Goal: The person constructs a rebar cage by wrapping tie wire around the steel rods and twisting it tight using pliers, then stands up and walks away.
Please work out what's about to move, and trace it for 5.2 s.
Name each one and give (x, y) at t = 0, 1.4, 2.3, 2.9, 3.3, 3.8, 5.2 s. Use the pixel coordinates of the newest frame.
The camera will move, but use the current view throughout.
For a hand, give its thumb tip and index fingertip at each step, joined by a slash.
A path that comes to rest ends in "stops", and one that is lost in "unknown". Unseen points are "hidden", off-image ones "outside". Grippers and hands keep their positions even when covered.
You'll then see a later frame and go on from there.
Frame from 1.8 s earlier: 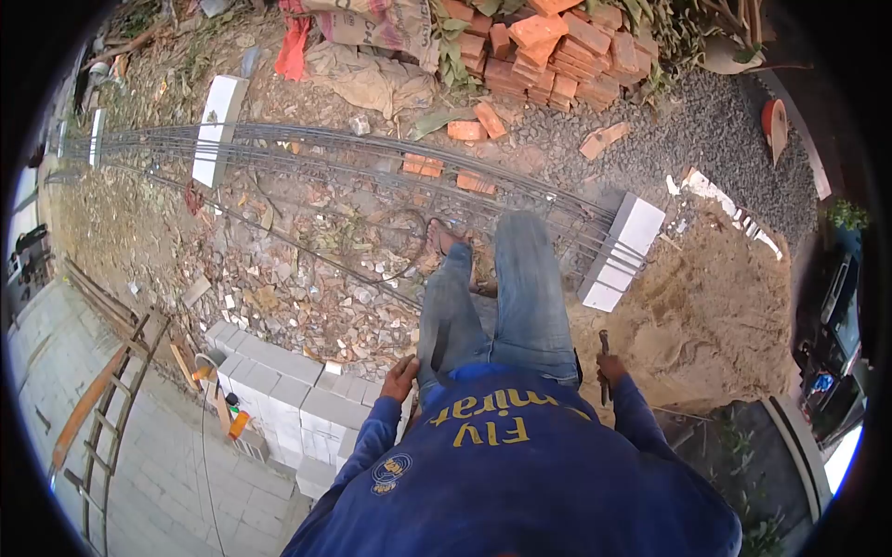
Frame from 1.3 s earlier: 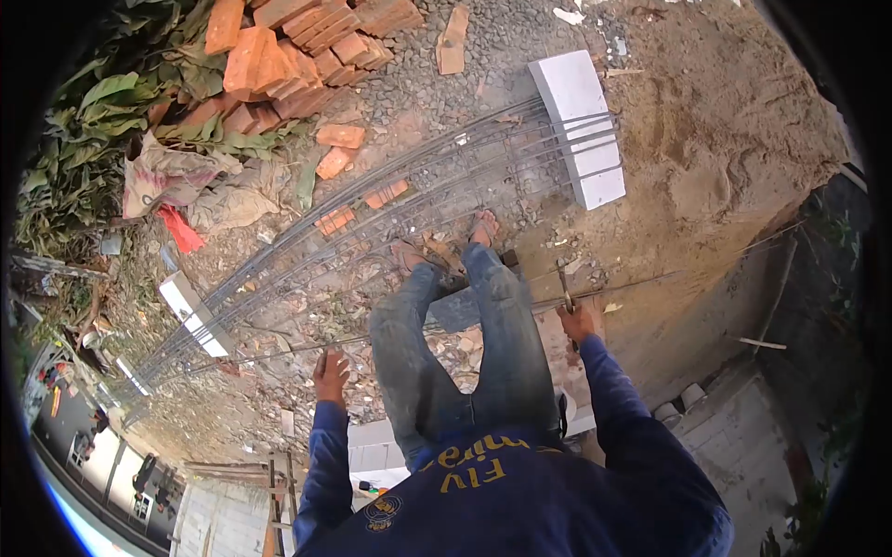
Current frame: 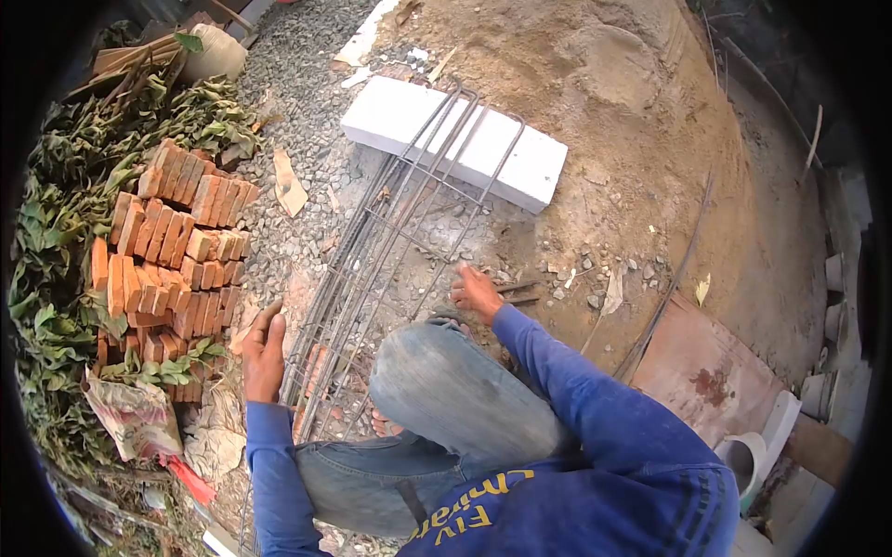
left hand: (279, 318)/(280, 302) (324, 277)/(319, 289) (326, 267)/(325, 266) (325, 265)/(326, 266) (325, 269)/(315, 265) (346, 327)/(326, 324) (369, 335)/(357, 329)
right hand: (463, 264)/(456, 270) (443, 262)/(429, 279) (437, 263)/(422, 284) (435, 268)/(417, 287) (434, 268)/(419, 281) (499, 282)/(494, 288) (520, 320)/(521, 301)

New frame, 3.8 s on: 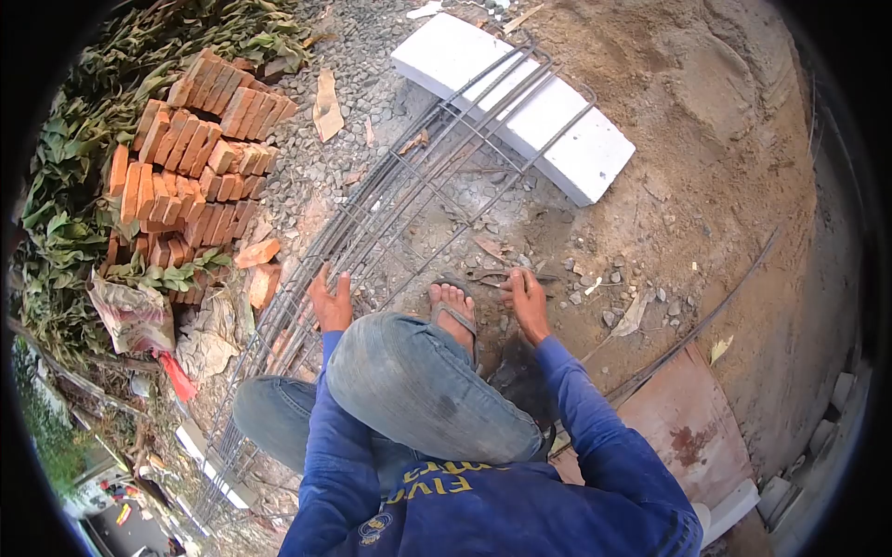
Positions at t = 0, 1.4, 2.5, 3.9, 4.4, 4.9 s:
coil of tie wire: hidden hidden (322, 486) (278, 555) outside outside
left hand: (344, 276)/(326, 267) (367, 287)/(357, 278) (260, 504)/(261, 496) outside outside outside
right hand: (515, 273)/(509, 276) (524, 319)/(532, 300) (567, 261)/(568, 245) (278, 501)/(273, 499) (268, 504)/(266, 499) (267, 509)/(265, 506)

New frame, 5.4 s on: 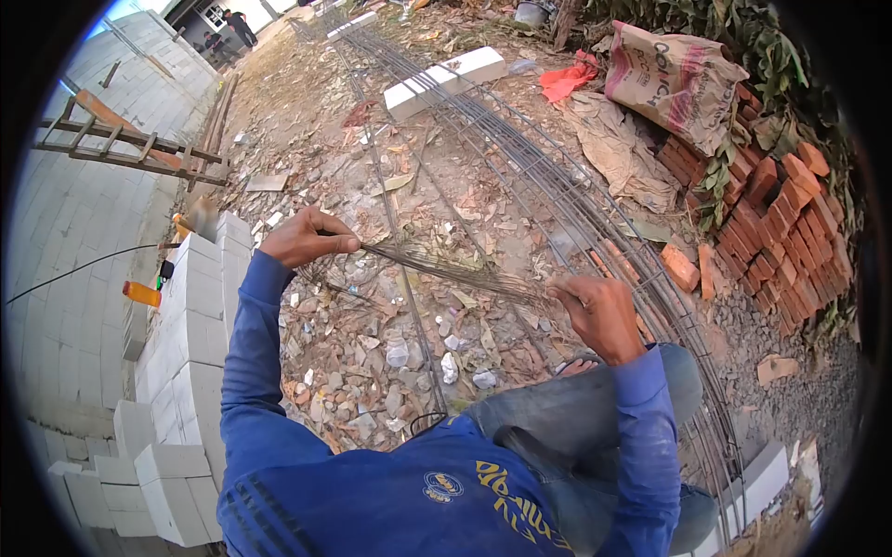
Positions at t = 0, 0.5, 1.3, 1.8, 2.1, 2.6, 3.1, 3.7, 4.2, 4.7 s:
coil of tie wire: (453, 273) (442, 233) (404, 282) (405, 299) stops
single strand of tie wire: hidden (656, 243) (703, 278) (727, 298) (750, 300) (769, 323) (789, 365) (779, 408) (768, 352) (598, 228)
left hand: (356, 247)/(352, 247) (344, 223)/(339, 231) (448, 317)/(446, 306) (721, 207)/(737, 219) (719, 202)/(732, 212) (758, 244)/(760, 257) (784, 366)/(778, 367) (729, 422)/(726, 420) (763, 327)/(755, 325) (381, 110)/(373, 103)
right hand: (560, 293)/(561, 289) (684, 245)/(700, 265) unknown

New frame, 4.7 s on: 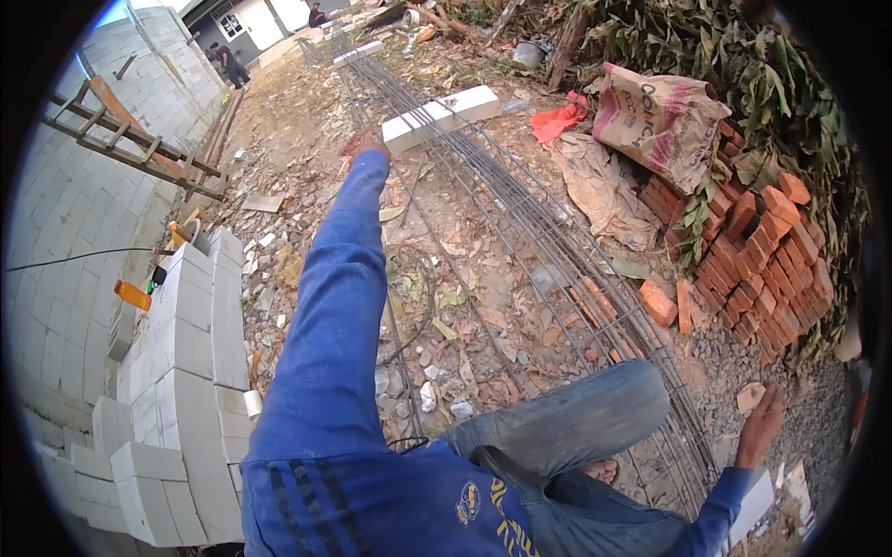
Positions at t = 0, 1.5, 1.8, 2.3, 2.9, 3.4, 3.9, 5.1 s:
single strand of tie wire: (571, 265) (645, 283) (749, 356) (743, 368) (737, 365) (628, 294) (563, 237) (724, 339)
left hand: (378, 144)/(371, 136) (517, 177)/(504, 166) (737, 327)/(723, 330) (746, 340)/(748, 346) (735, 334)/(736, 339) (473, 181)/(458, 176) (372, 124)/(358, 112) (674, 301)/(672, 298)
right hand: (772, 387)/(771, 383) (771, 384)/(765, 380) (758, 381)/(754, 376) (742, 379)/(740, 375) (739, 381)/(736, 375) (771, 405)/(766, 399) (760, 390)/(753, 387) (762, 378)/(761, 368)

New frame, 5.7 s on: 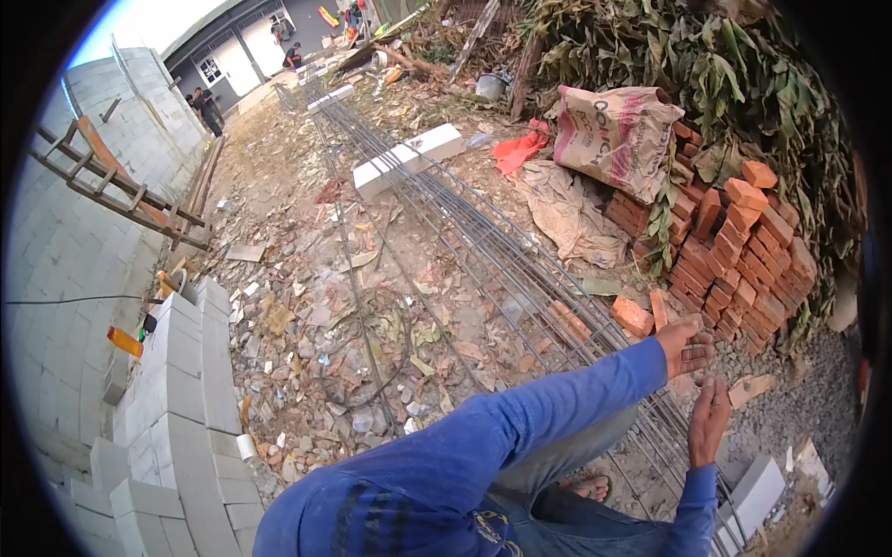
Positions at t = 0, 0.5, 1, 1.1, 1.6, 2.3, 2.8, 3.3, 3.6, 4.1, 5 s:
single strand of tie wire: (711, 365) (727, 401) (732, 381) (723, 377) (707, 375) (718, 381) (721, 384) (724, 389) stops
left hand: (695, 320)/(701, 318) (711, 418)/(719, 418) (717, 379)/(719, 365) (714, 367)/(717, 354) (701, 353)/(704, 349) (705, 383)/(710, 379) (712, 394)/(718, 393) (711, 398)/(721, 396) (710, 401)/(723, 395) (710, 399)/(717, 395) (710, 401)/(715, 392)
right hand: (714, 380)/(704, 386) (752, 382)/(742, 376) (741, 385)/(735, 384) (727, 384)/(723, 382) (707, 385)/(700, 387) (724, 385)/(721, 384) (725, 384)/(725, 372) (725, 390)/(742, 363) (730, 393)/(743, 366) (725, 392)/(735, 373) (733, 393)/(739, 371)

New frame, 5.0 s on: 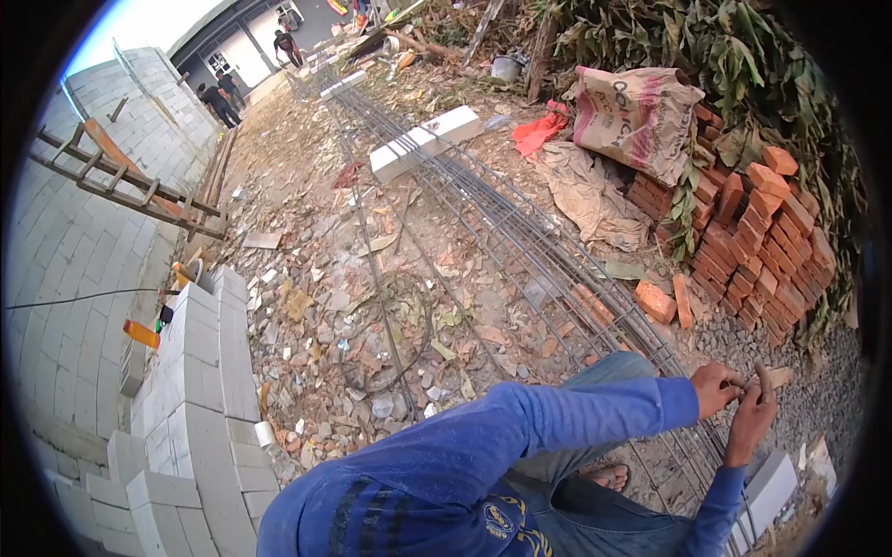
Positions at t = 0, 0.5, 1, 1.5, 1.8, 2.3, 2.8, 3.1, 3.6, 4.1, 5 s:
single strand of tie wire: (747, 386) (748, 383) (763, 367) (729, 304) (746, 307) (767, 298) (797, 353) (723, 437) (685, 463) hidden hidden
left hand: (734, 392)/(739, 383) (734, 393)/(742, 385) (755, 361)/(760, 357) (732, 205)/(744, 203) (734, 141)/(736, 142) (716, 91)/(715, 89) (807, 329)/(809, 332) (735, 425)/(734, 425) (678, 474)/(697, 452) (667, 447)/(717, 423) (667, 459)/(673, 452)
right hand: (756, 385)/(762, 362) (760, 376)/(765, 363) (772, 371)/(778, 352) (732, 372)/(716, 377) (755, 390)/(731, 395) (781, 411)/(779, 409) (731, 540)/(728, 543) outside (673, 496)/(669, 501) (665, 481)/(659, 490) (665, 482)/(659, 487)

